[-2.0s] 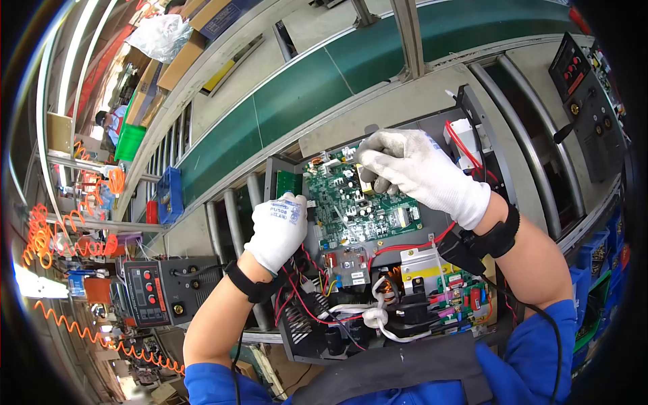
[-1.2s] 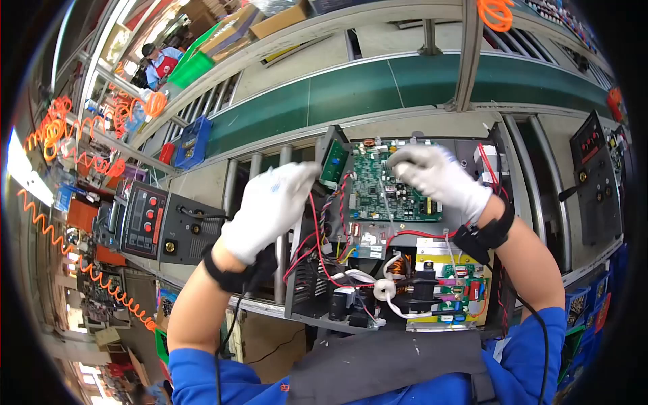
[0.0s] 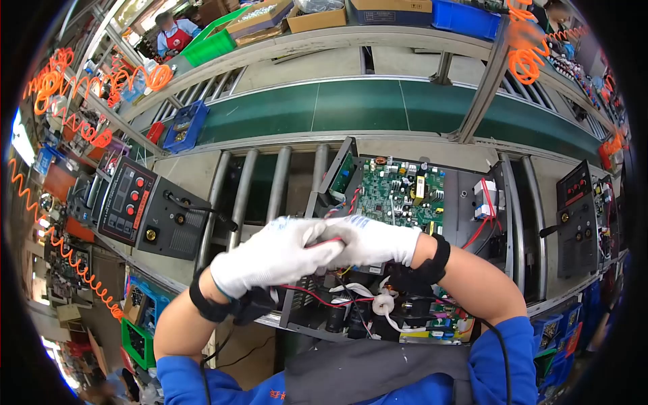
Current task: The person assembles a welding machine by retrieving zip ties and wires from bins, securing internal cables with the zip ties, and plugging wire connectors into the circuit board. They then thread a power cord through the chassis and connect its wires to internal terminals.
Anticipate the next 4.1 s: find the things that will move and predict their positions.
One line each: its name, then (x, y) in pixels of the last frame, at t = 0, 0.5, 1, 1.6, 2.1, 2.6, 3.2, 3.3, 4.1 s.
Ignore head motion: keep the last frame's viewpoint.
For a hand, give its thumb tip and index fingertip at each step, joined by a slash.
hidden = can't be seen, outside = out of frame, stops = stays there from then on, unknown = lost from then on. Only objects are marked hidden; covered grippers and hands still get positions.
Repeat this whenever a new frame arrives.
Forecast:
long red and black panel lead: (322, 243) (359, 196) (392, 161) (386, 166) (387, 168) (411, 177) (371, 210) (368, 201) (340, 192)
red and black transformer lead with white plug: (309, 294) (396, 230) (400, 224) (404, 237) (403, 238) (395, 229) (398, 231) (402, 231) (405, 232)
left hand: (333, 252)/(324, 249) (314, 219)/(311, 198) (379, 158)/(380, 155) (363, 165)/(361, 158) (363, 167)/(361, 162) (405, 178)/(407, 165) (411, 164)/(412, 156) (404, 158)/(404, 151) (372, 159)/(366, 156)
right hand: (334, 255)/(318, 240) (379, 157)/(373, 156) (392, 160)/(391, 149) (419, 172)/(411, 168) (418, 174)/(409, 169) (415, 181)/(415, 157) (426, 168)/(417, 166) (429, 165)/(419, 165) (442, 155)/(426, 158)

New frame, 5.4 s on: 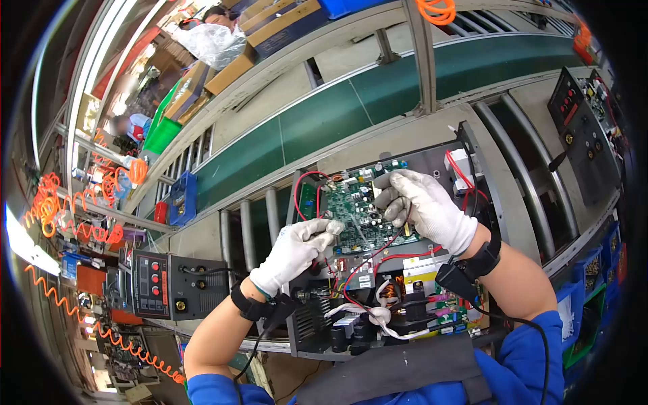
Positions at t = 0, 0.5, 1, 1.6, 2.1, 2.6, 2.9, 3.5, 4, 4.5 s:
red and black transformer lead with white plug: (369, 259) (374, 255) (382, 248) (374, 244) (369, 257) (340, 274) (349, 251) (384, 263) (380, 263) (379, 261)
twisted red and black signal lead with white plug: hidden hidden hidden hidden hidden hidden hidden (311, 274) (309, 261) (308, 247)
left hand: (330, 236)/(336, 227) (329, 242)/(327, 239) (327, 242)/(321, 238) (330, 243)/(327, 235) (327, 242)/(325, 240) (317, 255)/(320, 245) (309, 277)/(311, 262) (302, 271)/(307, 267) (268, 257)/(277, 250) (299, 247)/(302, 243)
right hand: (394, 175)/(378, 185) (393, 178)/(378, 189) (396, 173)/(381, 186) (390, 183)/(384, 196) (382, 204)/(373, 198) (330, 260)/(335, 258) (306, 206)/(304, 203) (358, 245)/(360, 239) (365, 248)/(367, 242) (362, 245)/(362, 237)

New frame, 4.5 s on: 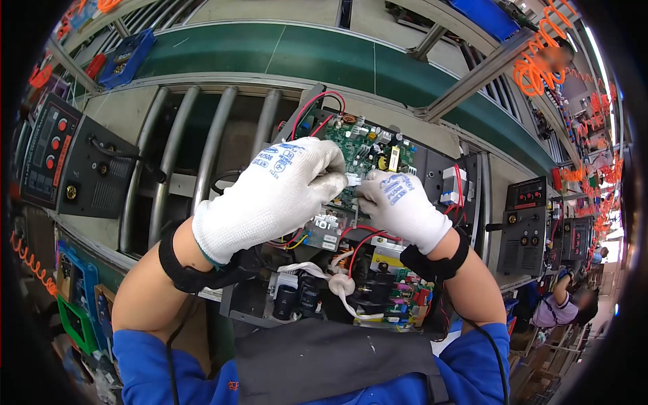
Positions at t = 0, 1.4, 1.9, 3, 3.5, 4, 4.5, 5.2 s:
red and black transformer lead with white plug: (356, 228) (354, 228) hidden (370, 212) (370, 212) (370, 212) (370, 212) hidden
twisted red and black signal lead with white plug: (342, 182) (315, 220) (315, 213) (320, 214) (316, 216) (310, 220) (296, 227) (297, 201)
left hand: (334, 178)/(332, 173) (322, 188)/(325, 185) (320, 189)/(326, 189) (326, 197)/(330, 192) (327, 196)/(325, 191) (335, 219)/(334, 186) (321, 167)/(317, 156) (272, 253)/(282, 227)
right hand: (361, 204)/(361, 195) (354, 210)/(358, 199) (341, 200)/(343, 196) (546, 201)/(538, 187) (477, 151)/(479, 145) (456, 146)/(438, 143) (362, 183)/(348, 170) (318, 186)/(326, 181)

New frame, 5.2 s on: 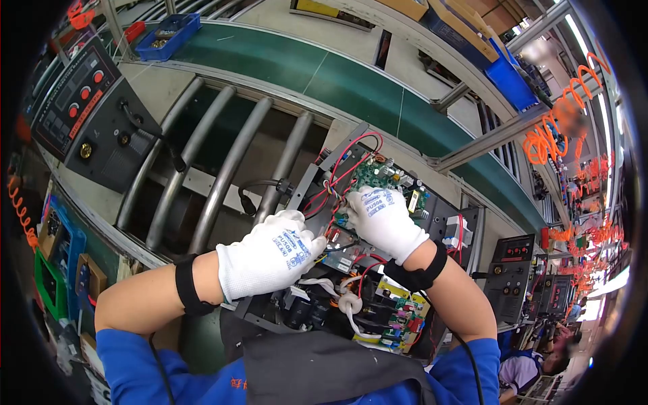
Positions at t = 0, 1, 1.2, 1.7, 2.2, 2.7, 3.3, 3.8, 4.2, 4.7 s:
twisted red and black signal lead with white plug: (331, 223) (346, 240) (335, 237) (339, 212) (332, 215) (334, 213) (329, 226) stops
left hand: (303, 265)/(317, 243) (347, 217)/(353, 209) (340, 215)/(344, 210) (331, 247)/(326, 238) (323, 255)/(316, 248) (325, 255)/(320, 246) (327, 198)/(327, 188) unknown
right hand: (350, 213)/(356, 210) (383, 241)/(380, 231) (380, 243)/(377, 232) (351, 215)/(354, 207) (344, 207)/(351, 213) (341, 209)/(347, 218) (343, 215)/(349, 218) (343, 213)/(352, 214) (348, 219)/(355, 212) (348, 218)/(351, 212)

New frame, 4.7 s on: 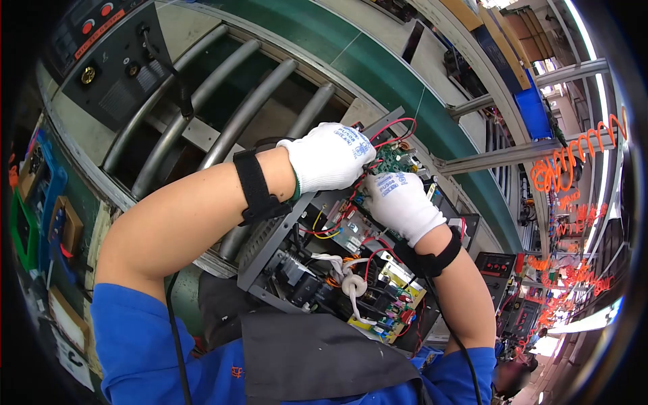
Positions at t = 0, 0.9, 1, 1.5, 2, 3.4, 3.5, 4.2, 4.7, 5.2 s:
black sleeved cable: hidden (358, 167) (355, 167) (381, 221) (409, 252) (399, 240) stops
long twisted red and black fan lead: hidden hidden hidden hidden (439, 348) hidden hidden (435, 239) (437, 239) (442, 235)
left hand: (357, 172)/(355, 164) (354, 173)/(359, 163) (354, 174)/(358, 165) (355, 178)/(358, 167) (433, 261)/(437, 250) (486, 129)/(470, 136) (461, 111)/(451, 119) (439, 115)/(429, 120) (438, 122)/(431, 123) (430, 152)/(431, 141)
right hand: (370, 197)/(373, 193) (378, 208)/(374, 195) (383, 213)/(379, 201) (467, 294)/(474, 267) (429, 384)/(437, 364) (460, 162)/(462, 159) (440, 159)/(440, 156) (426, 162)/(431, 161) (423, 162)/(430, 162) (433, 161)/(435, 158)

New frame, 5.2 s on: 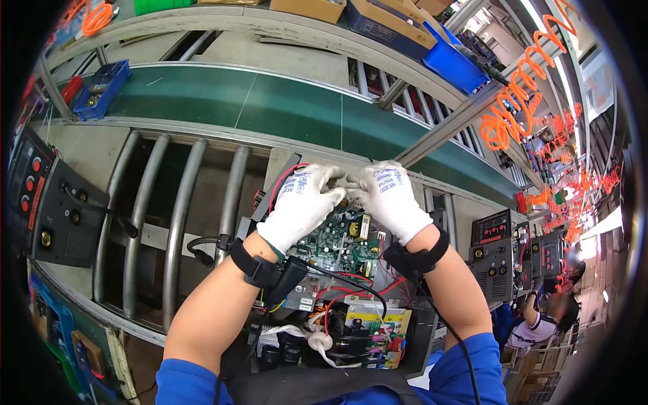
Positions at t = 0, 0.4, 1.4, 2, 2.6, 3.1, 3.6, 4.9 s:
long twisted red and black fan lead: (390, 265) (387, 236) (370, 247) hidden hidden hidden hidden hidden
left hand: (337, 191)/(338, 174) (343, 186)/(347, 172) (326, 170)/(327, 159) (334, 162)/(331, 149) outside outside outside outside
right hand: (351, 192)/(354, 185) (363, 181)/(357, 178) (353, 198)/(358, 190) outside outside outside outside outside

